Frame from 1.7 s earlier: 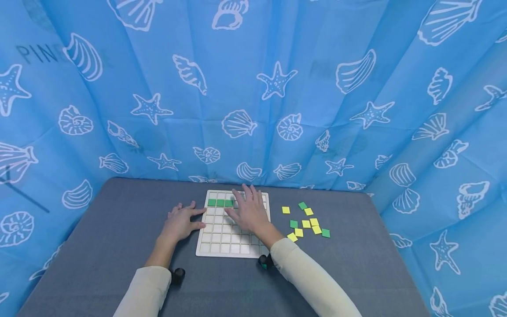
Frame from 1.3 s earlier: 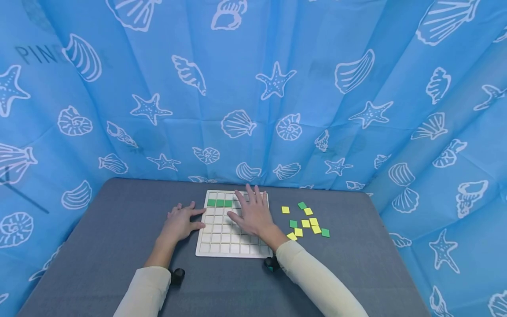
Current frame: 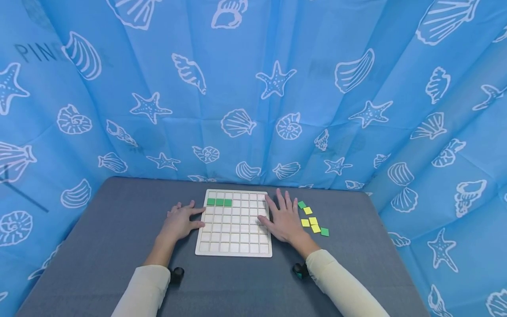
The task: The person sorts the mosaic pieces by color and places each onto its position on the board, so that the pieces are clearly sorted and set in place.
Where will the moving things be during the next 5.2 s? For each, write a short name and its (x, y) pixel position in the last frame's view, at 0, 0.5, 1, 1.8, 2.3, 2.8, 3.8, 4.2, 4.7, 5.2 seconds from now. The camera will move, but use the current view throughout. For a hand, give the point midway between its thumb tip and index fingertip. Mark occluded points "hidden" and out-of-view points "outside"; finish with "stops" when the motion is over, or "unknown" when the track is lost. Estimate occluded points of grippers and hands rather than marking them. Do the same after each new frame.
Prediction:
green square tile: (293, 223) (293, 223) (293, 223) (293, 223) (293, 222) (291, 220) (279, 207) (272, 203) (264, 200) (255, 199)
right hand: (267, 206) (279, 209) (291, 211) (298, 221) (298, 223) (296, 220) (283, 205) (278, 200) (270, 197) (261, 197)

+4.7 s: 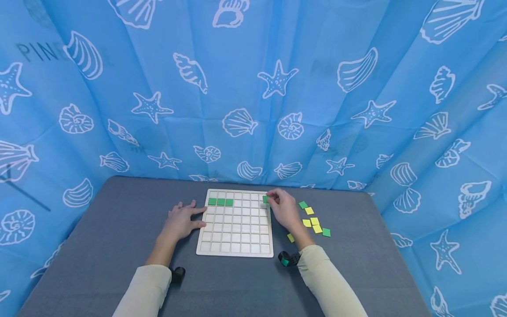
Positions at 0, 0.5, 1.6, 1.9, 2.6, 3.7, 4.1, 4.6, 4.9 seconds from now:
green square tile: (265, 200) (256, 198) (238, 201) stops
right hand: (272, 197) (262, 197) (244, 199) (244, 200) (243, 204) (242, 202) (248, 203) (257, 203) (261, 205)

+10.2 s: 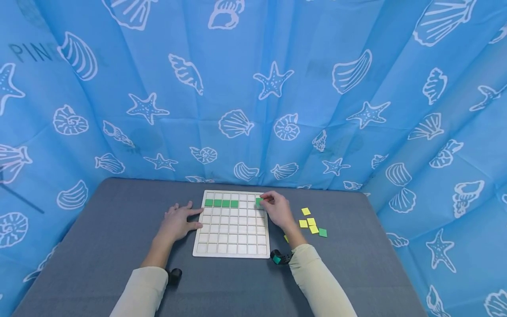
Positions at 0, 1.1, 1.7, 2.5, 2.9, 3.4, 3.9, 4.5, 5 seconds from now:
green square tile: (258, 202) (243, 203) stops
right hand: (265, 199) (249, 201) (248, 203) (245, 203) (247, 202) (255, 205) (265, 207) (285, 213) (300, 216)

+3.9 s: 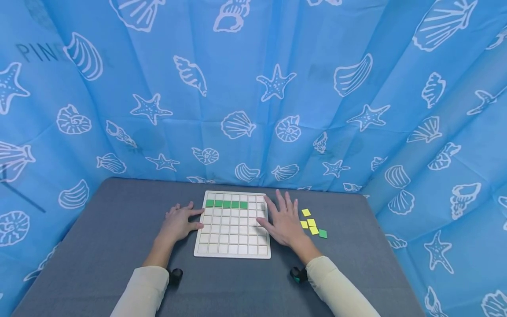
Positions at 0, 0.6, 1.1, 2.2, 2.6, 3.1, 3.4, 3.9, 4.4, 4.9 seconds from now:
green square tile: (322, 233) (322, 233) (322, 233) (322, 233) (322, 233) (323, 233) (325, 232) (324, 227) (320, 220) (307, 213)
right hand: (266, 208) (286, 214) (300, 217) (322, 225) (325, 228) (327, 234) (330, 234) (329, 227) (323, 219) (312, 214)

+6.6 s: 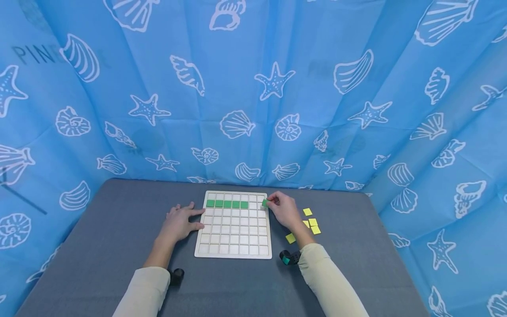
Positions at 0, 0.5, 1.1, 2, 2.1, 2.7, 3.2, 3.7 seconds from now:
green square tile: (265, 203) (256, 203) (252, 203) stops
right hand: (271, 201) (262, 201) (258, 201) (256, 205) (256, 203) (256, 204) (264, 205) (273, 206)

